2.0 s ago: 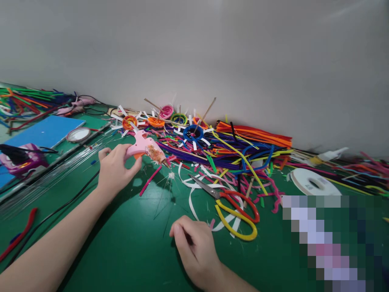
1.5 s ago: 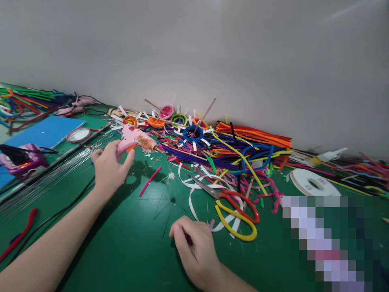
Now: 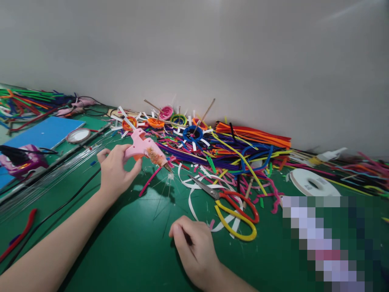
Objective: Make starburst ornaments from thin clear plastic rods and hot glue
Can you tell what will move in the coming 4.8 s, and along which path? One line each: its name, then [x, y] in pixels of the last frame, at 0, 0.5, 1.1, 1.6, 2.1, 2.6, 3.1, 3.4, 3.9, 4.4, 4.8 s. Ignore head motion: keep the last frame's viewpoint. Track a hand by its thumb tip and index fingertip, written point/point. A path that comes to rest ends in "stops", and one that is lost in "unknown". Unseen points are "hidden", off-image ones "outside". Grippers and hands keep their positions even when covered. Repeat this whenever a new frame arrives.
pink hot glue gun: [145, 148] [145, 148] [142, 145] [144, 146] [144, 148] [146, 148] [147, 148] [143, 144] [134, 141] [141, 148] [143, 148]
left hand: [138, 158]/[133, 148] [140, 158]/[134, 148] [138, 156]/[132, 147] [139, 158]/[133, 148] [138, 158]/[133, 148] [140, 158]/[135, 148] [142, 158]/[135, 148] [140, 156]/[132, 145] [131, 153]/[125, 145] [136, 158]/[131, 149] [138, 158]/[132, 149]

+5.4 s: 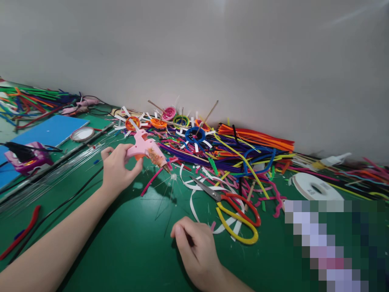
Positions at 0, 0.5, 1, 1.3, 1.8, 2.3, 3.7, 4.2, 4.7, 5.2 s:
pink hot glue gun: [146, 148] [146, 148] [146, 148] [144, 147] [145, 148] [145, 148] [144, 147] [124, 134] [133, 146] [132, 142]
left hand: [140, 158]/[136, 149] [141, 158]/[135, 149] [140, 157]/[135, 149] [139, 157]/[133, 148] [139, 158]/[134, 148] [140, 158]/[135, 148] [138, 157]/[133, 148] [124, 146]/[118, 140] [130, 152]/[122, 153] [129, 149]/[123, 151]

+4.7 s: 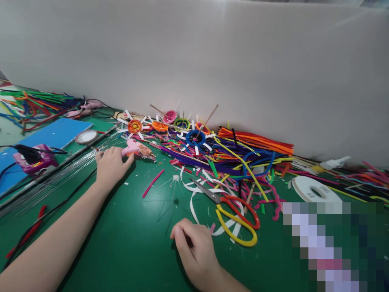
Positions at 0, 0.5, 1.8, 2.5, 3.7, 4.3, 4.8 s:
pink hot glue gun: [135, 148] [134, 145] [136, 149] [134, 141] [130, 141] stops
red and yellow handled scissors: [224, 205] [224, 205] [224, 205] [222, 205] [242, 214] [278, 227] [293, 244]
left hand: [132, 155]/[124, 155] [131, 152]/[125, 153] [124, 153]/[123, 151] [124, 152]/[125, 147] stops
right hand: [177, 227]/[171, 244] [177, 226]/[172, 244] [214, 220]/[202, 225] [235, 218]/[228, 201] [247, 224]/[244, 214] [278, 239]/[280, 226] [294, 256]/[305, 252]

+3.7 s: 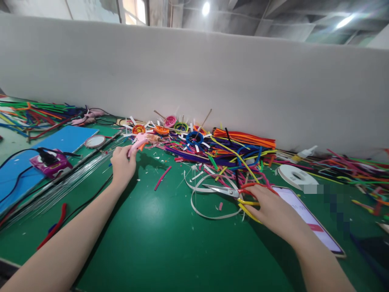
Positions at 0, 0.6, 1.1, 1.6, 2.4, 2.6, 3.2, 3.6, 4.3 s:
red and yellow handled scissors: [241, 196] [270, 200] [283, 212] [314, 215] [208, 143] [200, 143] [192, 145] [192, 144] [207, 133]
right hand: [246, 203]/[244, 196] [271, 208]/[272, 200] [284, 220]/[292, 217] [308, 221]/[323, 216] [208, 149]/[211, 139] [198, 148]/[203, 138] [191, 148]/[197, 143] [193, 147]/[196, 142] [205, 137]/[214, 139]

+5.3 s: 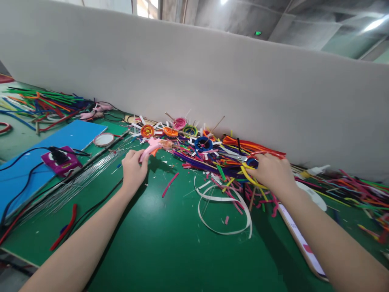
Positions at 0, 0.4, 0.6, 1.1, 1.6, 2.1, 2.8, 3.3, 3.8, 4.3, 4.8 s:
red and yellow handled scissors: [247, 161] [252, 164] [256, 163] [266, 174] [264, 166] [211, 154] [203, 152] stops
right hand: [248, 164]/[256, 159] [256, 167]/[262, 161] [265, 168]/[265, 163] [274, 181]/[275, 174] [258, 169]/[270, 163] [210, 158]/[216, 149] [201, 158]/[207, 148] [200, 156]/[204, 146] [204, 156]/[205, 147] [206, 158]/[211, 152] [206, 158]/[211, 152]

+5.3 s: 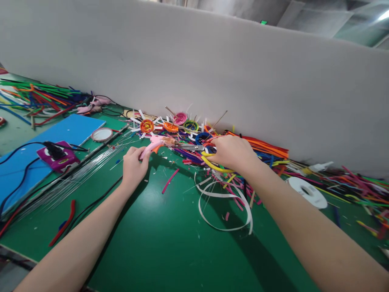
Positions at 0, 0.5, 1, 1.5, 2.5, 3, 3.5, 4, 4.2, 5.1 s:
red and yellow handled scissors: [205, 149] [205, 149] [205, 148] [207, 148] [209, 147] [215, 145] [209, 147] [203, 149] stops
right hand: [206, 154]/[214, 150] [205, 154]/[213, 149] [206, 154]/[213, 148] [210, 151]/[217, 147] [216, 150]/[222, 146] [221, 150]/[227, 146] [208, 153]/[216, 143] [201, 157]/[211, 149] [200, 155]/[210, 149] [201, 154]/[212, 151]

